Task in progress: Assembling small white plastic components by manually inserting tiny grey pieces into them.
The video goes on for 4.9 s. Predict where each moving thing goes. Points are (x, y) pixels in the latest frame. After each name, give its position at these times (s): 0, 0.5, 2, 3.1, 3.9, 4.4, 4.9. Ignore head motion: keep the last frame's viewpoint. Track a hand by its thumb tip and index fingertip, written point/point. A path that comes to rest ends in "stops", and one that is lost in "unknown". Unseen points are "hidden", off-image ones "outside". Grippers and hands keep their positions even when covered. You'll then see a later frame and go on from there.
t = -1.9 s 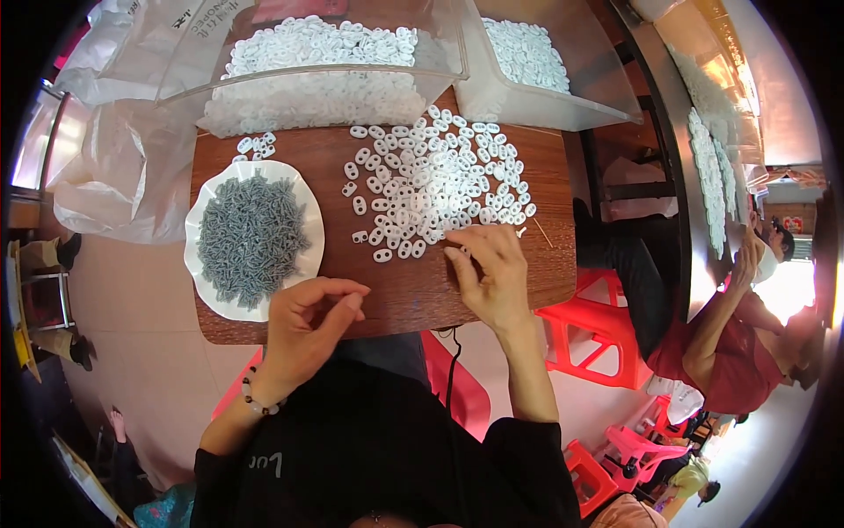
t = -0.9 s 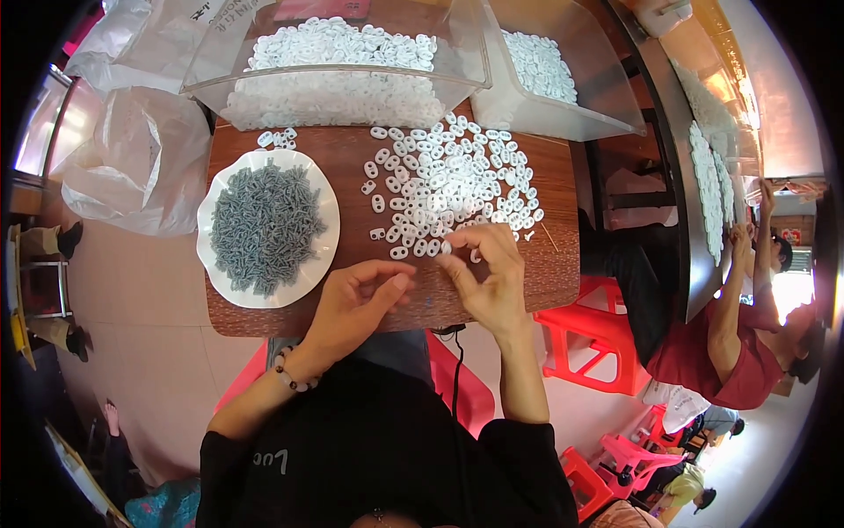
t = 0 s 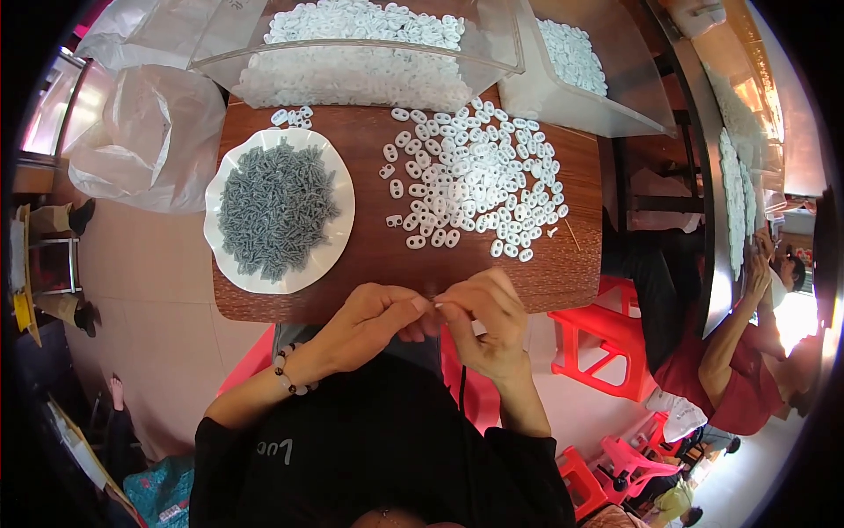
small white two-hole insert: (438, 305) (475, 284) hidden (426, 274) stops
left hand: (423, 311)/(434, 322) (375, 226)/(377, 216) (265, 180)/(258, 182) (402, 261)/(407, 246) (405, 261)/(407, 242) (407, 262)/(407, 246) (408, 267)/(407, 247)
right hand: (449, 304)/(448, 298) (484, 281)/(478, 281) (484, 272)/(478, 267) (434, 283)/(438, 275) (428, 280)/(435, 274) stops

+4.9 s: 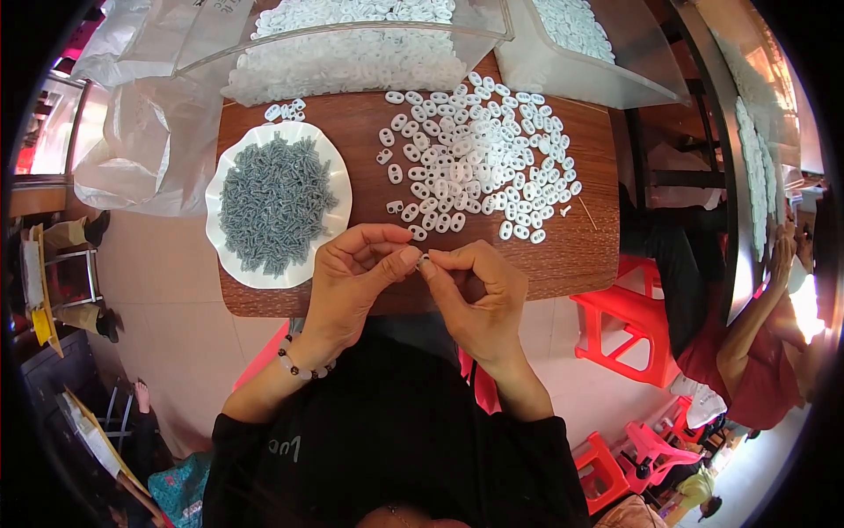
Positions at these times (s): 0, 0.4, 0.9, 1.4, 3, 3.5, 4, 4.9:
white oval plastic shell: hidden hidden hidden hidden (395, 222) (392, 230) (422, 260) (435, 271)
small white two-hole insert: (423, 261) (429, 261) (433, 260) (429, 265) (519, 276) (508, 264) (492, 264) (477, 286)
tiny grey pin: (418, 264) hidden hidden hidden (516, 270) (501, 265) (484, 259) (467, 284)
left hand: (408, 256)/(407, 235) (417, 256)/(416, 232) (393, 238)/(416, 242) (412, 253)/(422, 260) (395, 224)/(399, 203) (386, 235)/(395, 215) (413, 261)/(420, 243) (431, 273)/(437, 252)
right hand: (428, 268)/(435, 261) (436, 264)/(437, 260) (441, 261)/(443, 259) (438, 268)/(440, 262) (522, 284)/(524, 275) (509, 274)/(509, 269) (501, 270)/(497, 256) (486, 286)/(478, 271)

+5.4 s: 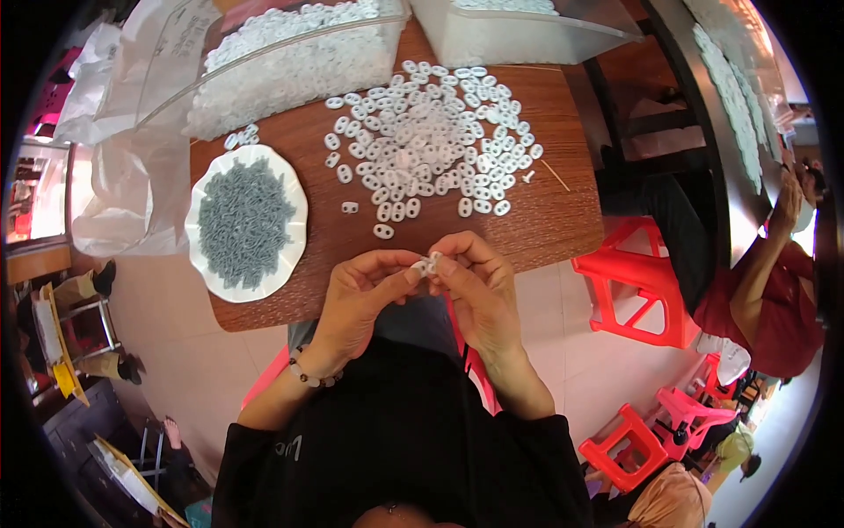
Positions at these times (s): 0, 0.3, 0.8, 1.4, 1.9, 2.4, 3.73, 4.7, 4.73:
white oval plastic shell: (421, 267) (396, 254) (360, 234) (349, 232) (379, 257) (389, 261) stops
small white two-hole insert: (434, 263) (404, 253) (446, 247) (439, 246) (418, 266) (412, 267) stops
left hand: (409, 272)/(415, 262) (375, 267)/(383, 256) (347, 243)/(364, 227) (336, 239)/(352, 226) (363, 257)/(380, 253) (372, 264)/(389, 259) (379, 266)/(387, 256) stops
right hand: (443, 261)/(434, 250) (418, 257)/(411, 249) (456, 253)/(448, 251) (444, 247)/(439, 252) (428, 261)/(428, 262) (422, 266)/(423, 267) stops

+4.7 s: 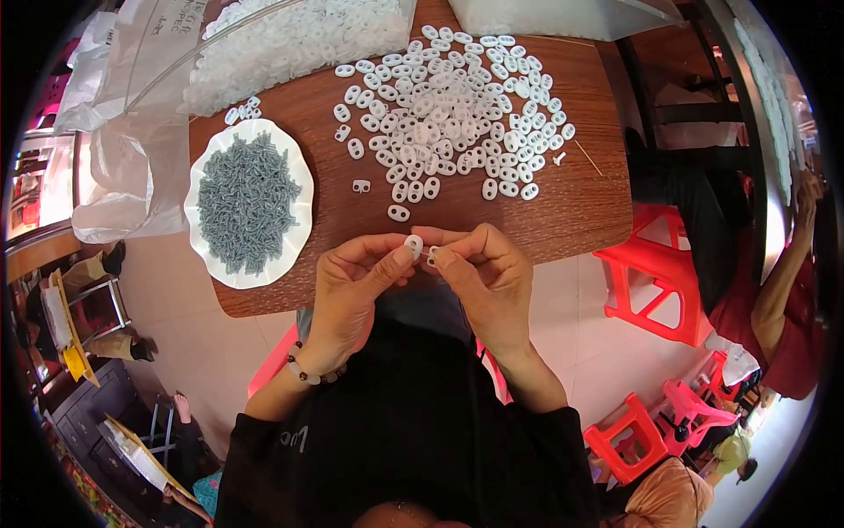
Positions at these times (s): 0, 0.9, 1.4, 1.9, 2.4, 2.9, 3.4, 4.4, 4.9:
white oval plastic shell: (414, 246) (410, 245) (412, 246) (415, 253) (422, 278) (419, 284) (419, 292) (426, 303) (431, 270)
small white two-hole insert: (433, 255) (429, 255) (429, 256) (425, 257) (430, 288) (425, 293) (426, 299) hidden hidden
left hand: (402, 253)/(410, 240) (398, 252)/(407, 241) (400, 254)/(407, 239) (405, 261)/(410, 247) (404, 284)/(415, 271) (399, 290)/(414, 281) (408, 294)/(418, 289) (415, 305)/(428, 299) (414, 275)/(434, 270)
right hand: (443, 253)/(443, 258) (441, 255)/(439, 256) (441, 257)/(441, 257) (436, 259)/(436, 259) (433, 297)/(400, 245) (433, 295)/(395, 265) (423, 305)/(394, 267) (424, 314)/(401, 284) (443, 282)/(408, 247)

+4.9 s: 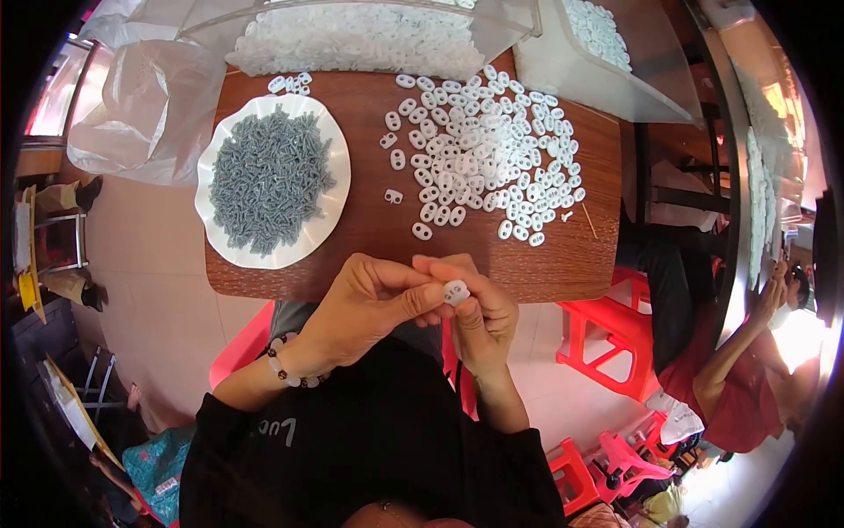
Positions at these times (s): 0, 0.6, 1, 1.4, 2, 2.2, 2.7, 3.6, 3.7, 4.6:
white oval plastic shell: (455, 292) (486, 263) (495, 266) (479, 258) (623, 30) hidden hidden hidden hidden hidden
white oval plastic shell: (422, 231) (422, 231) (422, 231) (422, 231) (422, 231) (422, 231) (425, 233) (380, 262) (359, 265) (249, 217)
left hand: (442, 293)/(455, 292) (468, 260)/(481, 269) (481, 268)/(492, 274) (463, 261)/(476, 268) (424, 261)/(442, 272) (409, 262)/(426, 275) (403, 263)/(421, 273) (360, 253)/(384, 266) (339, 250)/(360, 266) (241, 199)/(257, 206)
right hand: (466, 304)/(434, 266) (504, 270)/(467, 235) (508, 272)/(482, 241) (489, 263)/(467, 238) (637, 42)/(640, 30) (599, 69)/(603, 59) (437, 241)/(425, 223) (399, 276)/(403, 253) (405, 261)/(406, 234) (425, 207)/(423, 198)

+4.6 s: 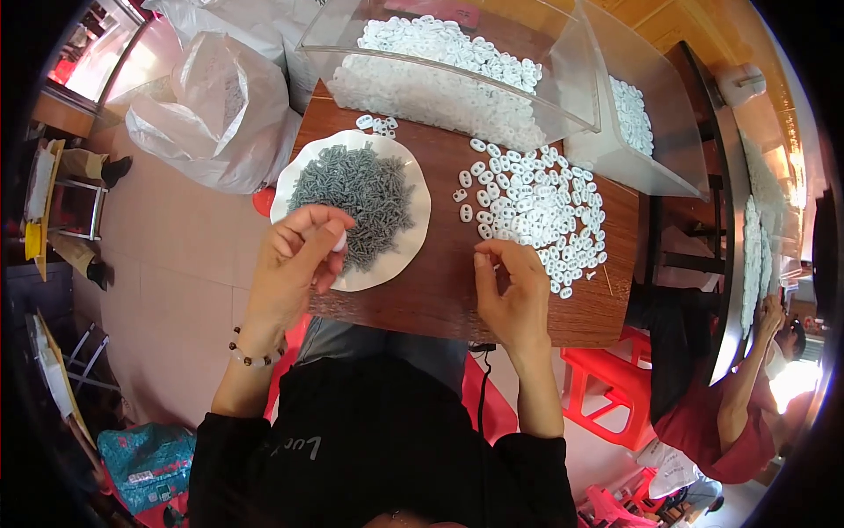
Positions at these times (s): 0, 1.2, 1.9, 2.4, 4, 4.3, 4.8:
small white two-hole insert: hidden hidden hidden hidden (478, 305) (490, 320) (489, 321)
tiny grey pin: hidden hidden hidden hidden (461, 303) (478, 316) (477, 318)
left hand: (336, 221)/(347, 231) (365, 243)/(361, 235) (363, 236)/(358, 227) (361, 220)/(354, 220) (455, 295)/(456, 300) (473, 313)/(474, 317) (474, 315)/(471, 319)
right hand: (486, 256)/(486, 249) (509, 287)/(505, 280) (500, 291)/(500, 285) (486, 284)/(485, 274) (477, 305)/(477, 299) (493, 315)/(489, 309) (499, 318)/(491, 316)

